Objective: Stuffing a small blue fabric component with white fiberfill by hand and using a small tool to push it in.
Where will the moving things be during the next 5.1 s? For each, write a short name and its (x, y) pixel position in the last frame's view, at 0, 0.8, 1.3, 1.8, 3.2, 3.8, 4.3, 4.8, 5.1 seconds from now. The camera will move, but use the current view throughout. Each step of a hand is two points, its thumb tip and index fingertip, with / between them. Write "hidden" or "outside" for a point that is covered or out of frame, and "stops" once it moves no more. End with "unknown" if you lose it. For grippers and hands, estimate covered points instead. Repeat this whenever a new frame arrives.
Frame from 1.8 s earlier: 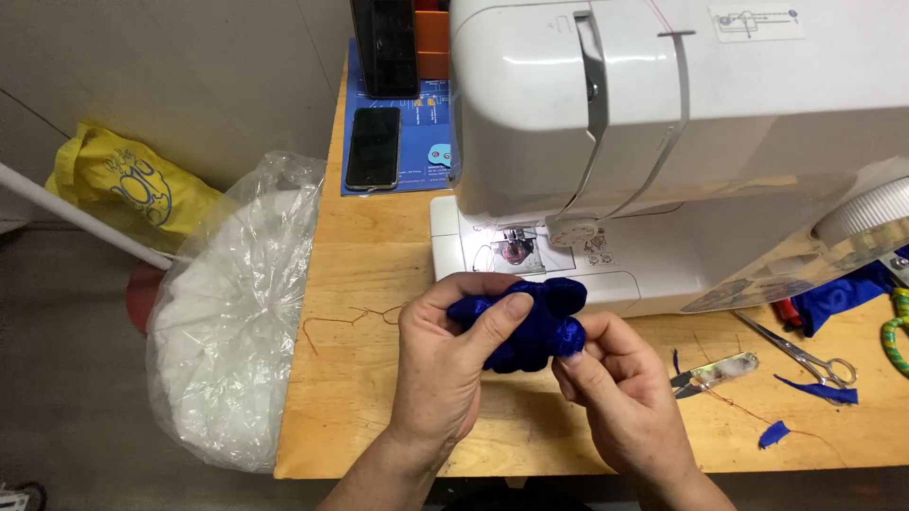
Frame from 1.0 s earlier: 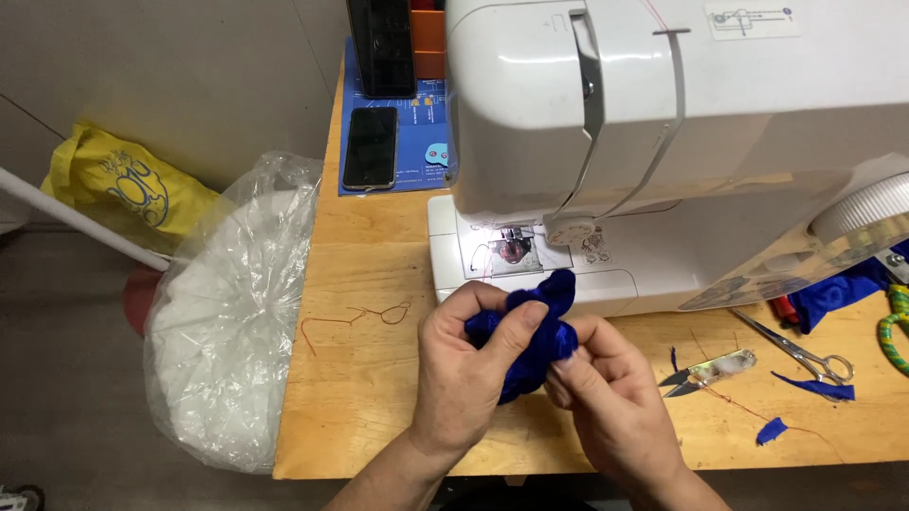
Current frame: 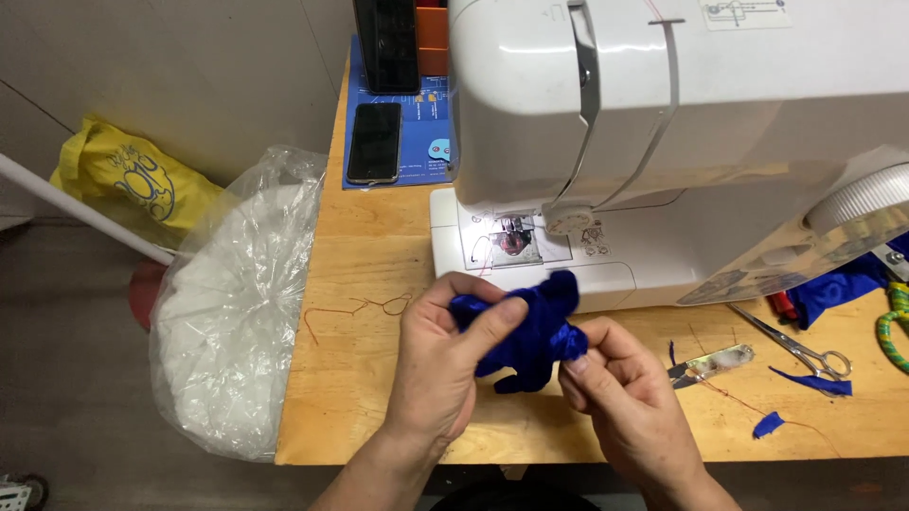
small blue velvet fabric piece: (528, 332) (490, 380) (491, 397) (494, 348) (519, 349) (583, 378) (519, 323) (519, 322) (535, 325)
metal tweezers: hidden (598, 352) (595, 345) (592, 338) (612, 291) (525, 308) (581, 280) (560, 268) (599, 280)
left hand: (518, 307)/(498, 297) (478, 332)/(460, 299) (521, 359)/(510, 309) (483, 365)/(437, 282) (503, 384)/(468, 280) (524, 350)/(511, 347) (448, 294)/(442, 307) (482, 327)/(443, 287) (476, 333)/(458, 287)
right hand: (575, 358)/(567, 355) (564, 387)/(573, 382) (539, 360)/(538, 352) (564, 365)/(567, 346) (580, 314)/(576, 302) (568, 345)/(537, 344) (544, 347)/(555, 339) (586, 352)/(539, 303) (540, 347)/(552, 285)

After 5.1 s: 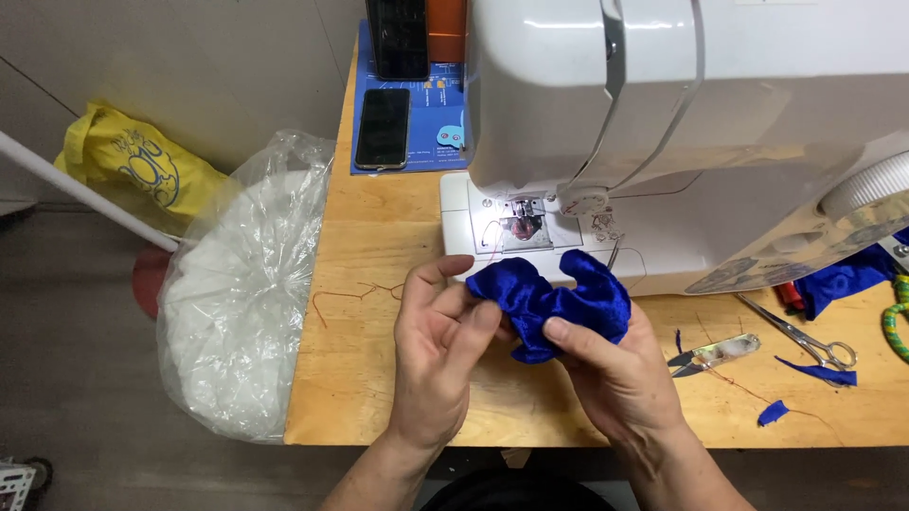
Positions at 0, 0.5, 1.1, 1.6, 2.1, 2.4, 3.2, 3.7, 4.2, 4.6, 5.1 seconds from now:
small blue velvet fabric piece: (548, 304) (560, 297) (541, 294) (497, 286) (479, 324) (491, 330) (524, 345) (525, 334) (526, 329) (537, 341) (539, 339)
metal tweezers: (612, 261) (623, 250) (601, 304) (580, 353) (591, 358) (596, 349) hidden hidden hidden hidden hidden
left hand: (492, 309)/(472, 265) (530, 332)/(517, 280) (506, 312)/(508, 291) (501, 311)/(487, 283) (473, 299)/(460, 306) (474, 297)/(462, 294) (534, 338)/(530, 264) (540, 320)/(527, 313) (541, 308)/(532, 303) (555, 323)/(550, 317) (553, 309)/(543, 323)
right hand: (552, 327)/(564, 267) (560, 329)/(579, 252) (603, 307)/(586, 282) (585, 368)/(570, 343) (610, 370)/(593, 360) (607, 357)/(592, 349) (579, 354)/(577, 365) (573, 356)/(574, 360) (569, 347)/(563, 341) (561, 345)/(568, 349) (563, 341)/(567, 342)

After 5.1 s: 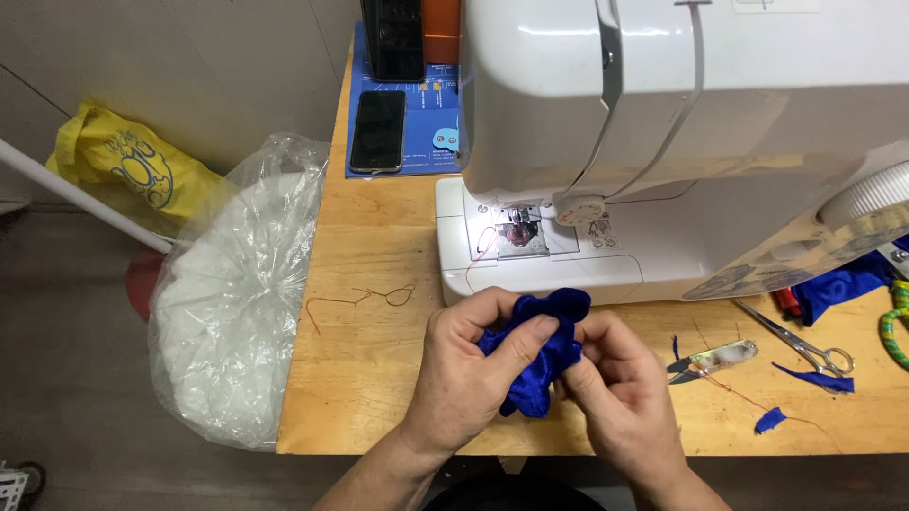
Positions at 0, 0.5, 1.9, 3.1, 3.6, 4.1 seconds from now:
small blue velvet fabric piece: (537, 352) (541, 341) (547, 329) (534, 340) stops
left hand: (551, 322)/(541, 336) (555, 314)/(537, 337) (542, 306)/(534, 301) (522, 291)/(514, 299) (513, 298)/(505, 317) (541, 318)/(519, 279)
right hand: (561, 353)/(564, 355) (566, 351)/(568, 343) (577, 332)/(571, 317) (564, 344)/(559, 330) (566, 350)/(561, 332) (575, 348)/(559, 344)

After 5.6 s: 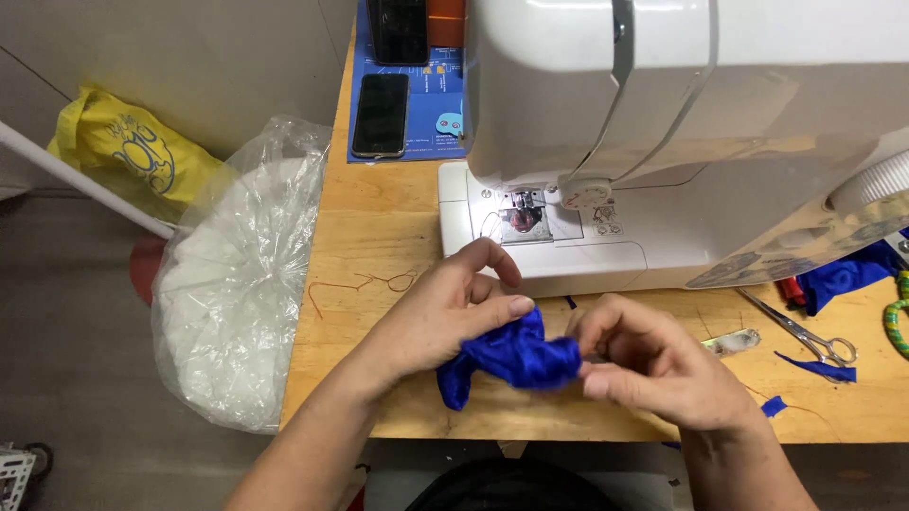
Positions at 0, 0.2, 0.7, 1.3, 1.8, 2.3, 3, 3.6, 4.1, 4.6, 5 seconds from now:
small blue velvet fabric piece: (511, 356) (511, 334) (532, 333) (524, 324) (521, 332) (514, 337) (523, 334) (524, 332) (533, 333) (540, 327) (506, 327)
left hand: (530, 303)/(515, 289) (489, 263)/(528, 285) (542, 319)/(540, 308) (529, 295)/(532, 293) (527, 295)/(531, 292) (542, 305)/(541, 293) (548, 302)/(532, 302) (553, 297)/(542, 296) (562, 309)/(542, 322) (569, 360)/(562, 291) (517, 304)/(520, 304)
right hand: (589, 383)/(590, 361) (577, 359)/(572, 350) (574, 357)/(564, 323) (562, 351)/(552, 352) (557, 353)/(544, 348) (572, 353)/(549, 290) (574, 345)/(567, 324) (573, 344)/(561, 326) (573, 336)/(571, 328) (573, 335)/(572, 320) (565, 357)/(537, 306)

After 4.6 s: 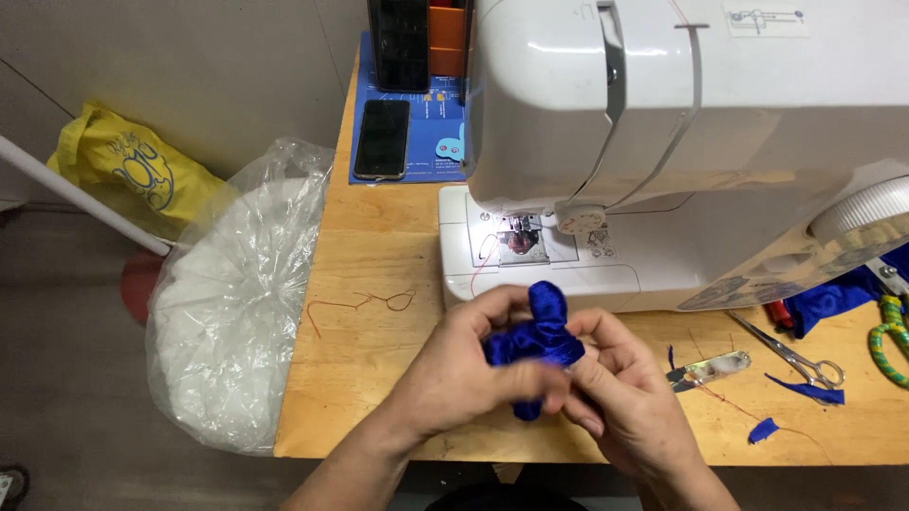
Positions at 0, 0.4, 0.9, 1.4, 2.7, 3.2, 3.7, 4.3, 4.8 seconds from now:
small blue velvet fabric piece: (535, 346) (503, 347) (499, 331) (526, 339) (531, 341) (535, 345) (531, 347) (530, 342) (537, 353)
left hand: (565, 379)/(557, 312) (513, 325)/(517, 324) (476, 296)/(471, 271) (537, 339)/(516, 303) (511, 312)/(506, 301) (536, 331)/(533, 313) (531, 323)/(524, 324) (518, 317)/(514, 326) (530, 332)/(521, 328)
right hand: (568, 354)/(567, 340) (560, 376)/(532, 326) (562, 376)/(537, 321) (552, 369)/(555, 362) (561, 360)/(555, 356) (559, 364)/(560, 366) (561, 364)/(561, 366) (568, 364)/(563, 364) (571, 369)/(568, 365)

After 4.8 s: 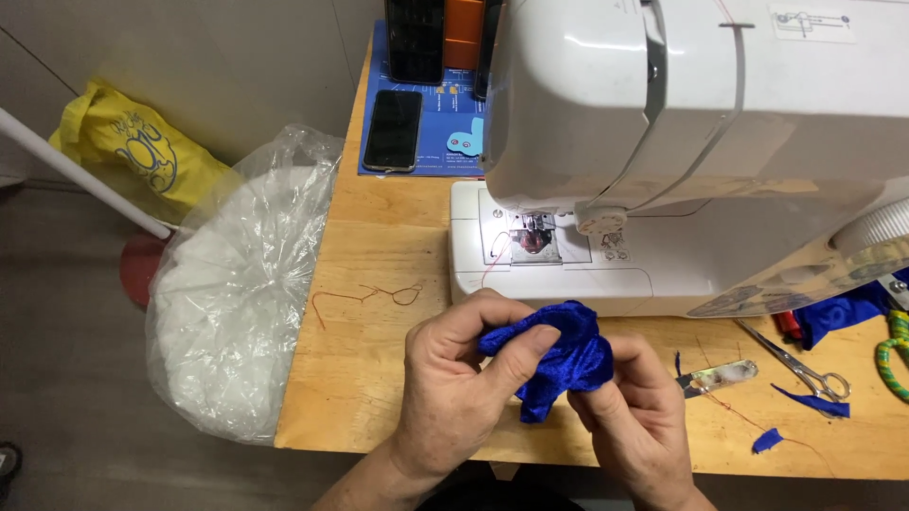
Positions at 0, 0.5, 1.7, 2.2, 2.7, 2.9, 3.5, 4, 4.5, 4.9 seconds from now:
small blue velvet fabric piece: (554, 355) (546, 355) (553, 350) (553, 356) (552, 359) (555, 362) (557, 365) (549, 361) (538, 346) (484, 293)
left hand: (550, 334)/(541, 330) (552, 337)/(541, 320) (558, 329)/(553, 302) (542, 322)/(536, 314) (554, 332)/(540, 322) (558, 335)/(555, 328) (563, 338)/(546, 341) (549, 330)/(544, 342) (533, 318)/(531, 322) (434, 252)/(442, 255)
right hand: (586, 373)/(583, 369) (580, 369)/(577, 362) (585, 363)/(579, 357) (589, 378)/(586, 369) (587, 380)/(581, 371) (589, 382)/(581, 372) (589, 379)/(582, 372) (585, 379)/(573, 364) (579, 376)/(570, 345) (618, 383)/(609, 383)

